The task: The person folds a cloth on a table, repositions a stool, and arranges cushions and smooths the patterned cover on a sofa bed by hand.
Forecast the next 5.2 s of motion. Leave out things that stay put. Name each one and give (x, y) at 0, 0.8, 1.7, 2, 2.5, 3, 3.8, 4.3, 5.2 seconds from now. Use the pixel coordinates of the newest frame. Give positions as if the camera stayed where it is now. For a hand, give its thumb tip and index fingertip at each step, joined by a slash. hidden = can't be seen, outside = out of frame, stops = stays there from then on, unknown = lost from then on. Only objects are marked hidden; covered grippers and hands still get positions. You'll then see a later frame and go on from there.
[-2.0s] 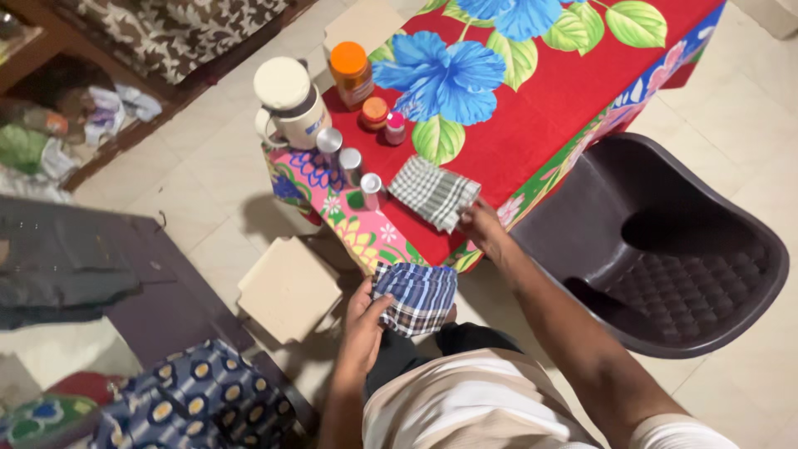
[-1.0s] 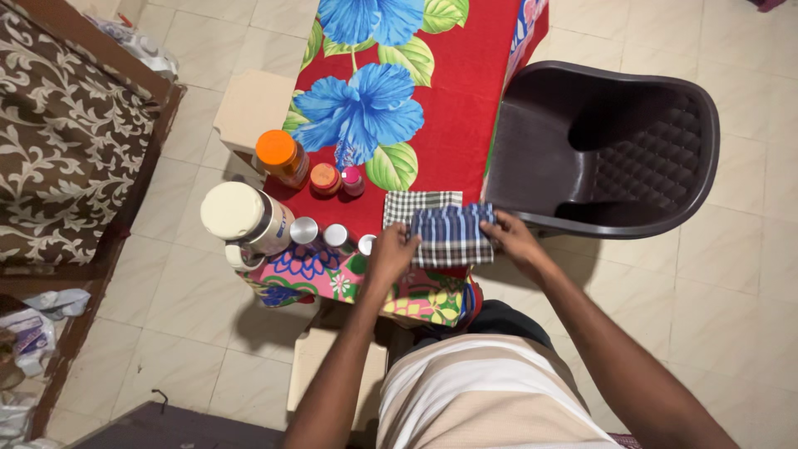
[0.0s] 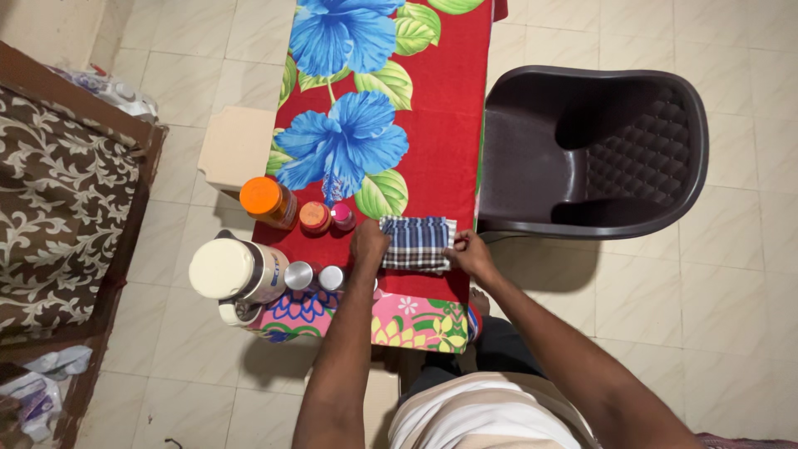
dark brown plastic chair: (589, 155) (589, 155) (591, 143) (590, 138) (578, 126) stops
beige plastic stool: (380, 399) (380, 399) (380, 399) (380, 399) (380, 399) (380, 399) (348, 408) (351, 387) (355, 374)
left hand: (387, 239)/(377, 232) (492, 308)/(490, 308) (538, 217)/(525, 233) (534, 227)/(523, 229) (527, 213)/(517, 217) (534, 267)/(539, 276) (374, 448)/outside (372, 424)/(362, 433) (396, 377)/(399, 374)
right hand: (444, 250)/(453, 240) (578, 282)/(576, 279) (690, 161)/(691, 161) (691, 155)/(688, 147) (677, 137)/(675, 128) (607, 150)/(597, 141) (378, 368)/(368, 353) (378, 352)/(373, 334) (448, 375)/(439, 372)

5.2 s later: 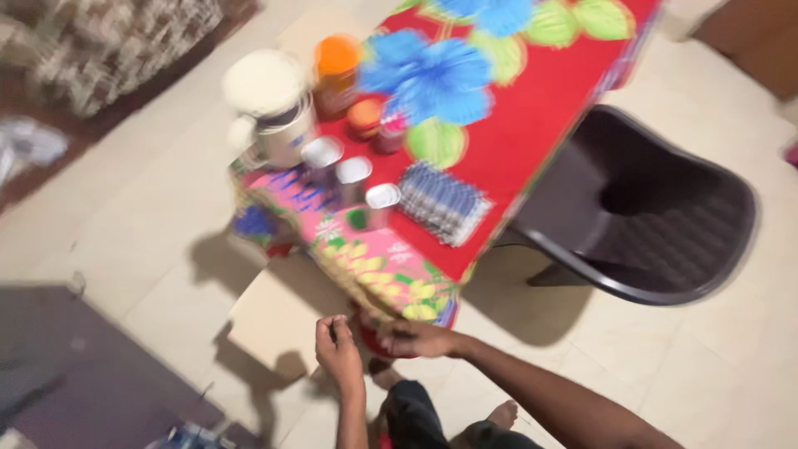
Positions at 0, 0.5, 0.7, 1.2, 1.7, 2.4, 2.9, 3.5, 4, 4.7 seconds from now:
left hand: (339, 320)/(343, 320) (665, 322)/(664, 328) (790, 337)/(786, 345) outside outside outside outside outside outside outside
right hand: (392, 348)/(383, 342) (756, 376)/(732, 361) outside outside outside outside outside outside outside outside

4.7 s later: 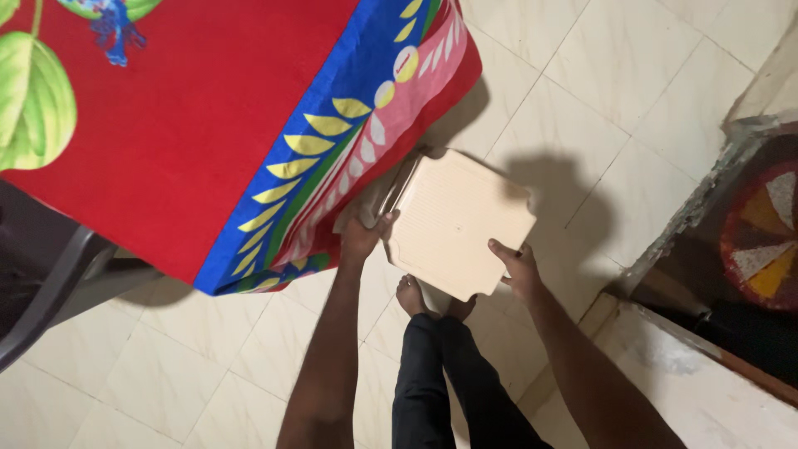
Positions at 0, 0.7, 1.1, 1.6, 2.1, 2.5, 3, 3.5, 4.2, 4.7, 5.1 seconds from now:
beige plastic stool: (458, 226) (434, 202) (419, 199) stops
left hand: (391, 213)/(377, 208) (392, 197)/(367, 182) (400, 202)/(391, 181) (549, 90)/(552, 94) outside outside outside outside outside outside outside
right hand: (489, 242)/(495, 241) (467, 236)/(482, 226) (490, 245)/(511, 229) (746, 147)/(714, 144) outside outside outside outside outside outside outside

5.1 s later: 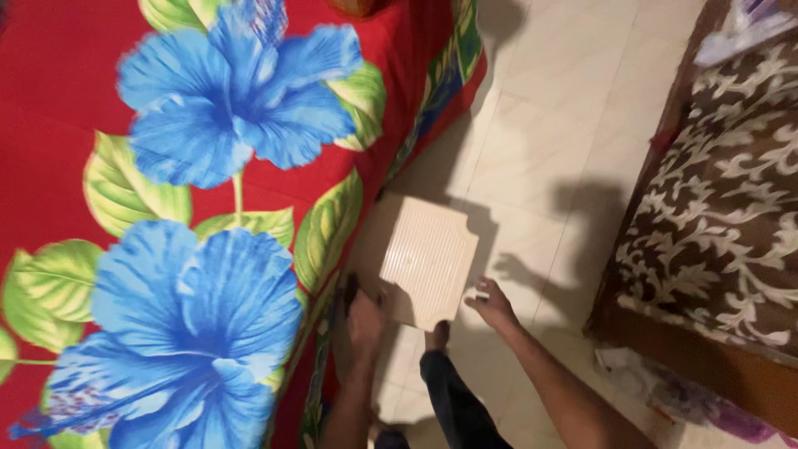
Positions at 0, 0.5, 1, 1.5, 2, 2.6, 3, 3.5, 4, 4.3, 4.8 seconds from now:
left hand: (382, 295)/(367, 285) outside/(351, 441) outside outside outside outside outside outside outside outside outside
right hand: (465, 299)/(480, 278) (468, 391)/(465, 370) outside outside outside outside outside outside outside outside outside

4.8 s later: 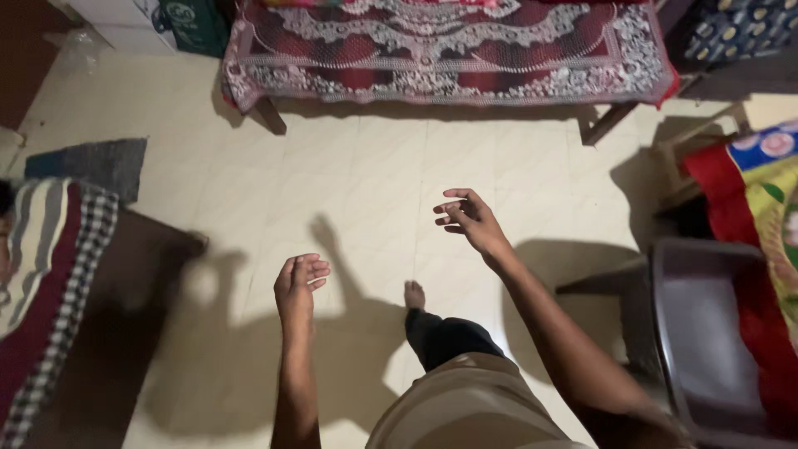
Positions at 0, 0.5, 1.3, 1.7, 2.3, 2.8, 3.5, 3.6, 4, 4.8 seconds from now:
multicolour striped cushion: hidden outside outside outside outside outside (304, 24) outside outside outside
left hand: (299, 260)/(315, 258) (267, 103)/(280, 108) outside outside outside outside (252, 6)/(247, 17) outside outside outside
right hand: (451, 206)/(446, 196) (373, 50)/(372, 47) outside outside outside outside outside outside outside outside

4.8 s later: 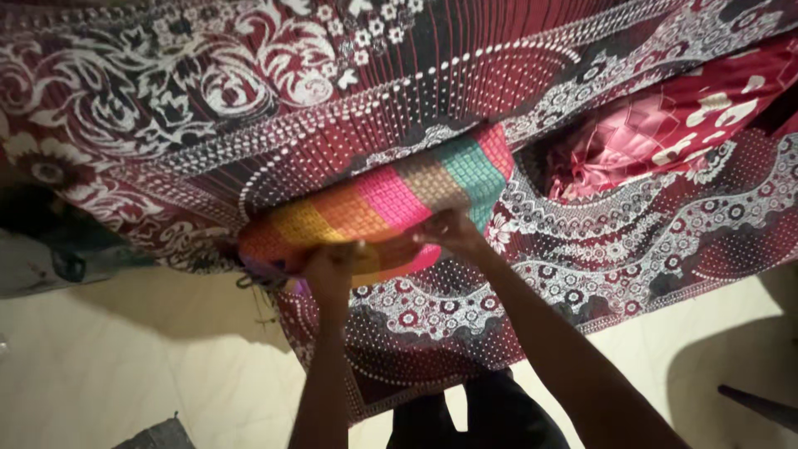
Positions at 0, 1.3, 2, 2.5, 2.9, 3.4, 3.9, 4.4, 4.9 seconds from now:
red heart-patterned cushion: (667, 125) (667, 125) (667, 125) (667, 125) (670, 117) (670, 128) (626, 202) (613, 210) (663, 181)
left hand: (353, 246)/(343, 249) (276, 216)/(268, 214) (411, 320)/(407, 323) (567, 216)/(539, 191) (619, 137)/(610, 107) (666, 99)/(637, 111) (607, 235)/(597, 223) (574, 193)/(536, 186) (674, 132)/(631, 114)
right hand: (422, 237)/(429, 227) (470, 154)/(493, 139) (573, 311)/(567, 304) (698, 244)/(696, 230) (752, 111)/(779, 54) (755, 99)/(761, 51) (735, 246)/(741, 231) (711, 211)/(705, 217) (787, 214)/(774, 210)

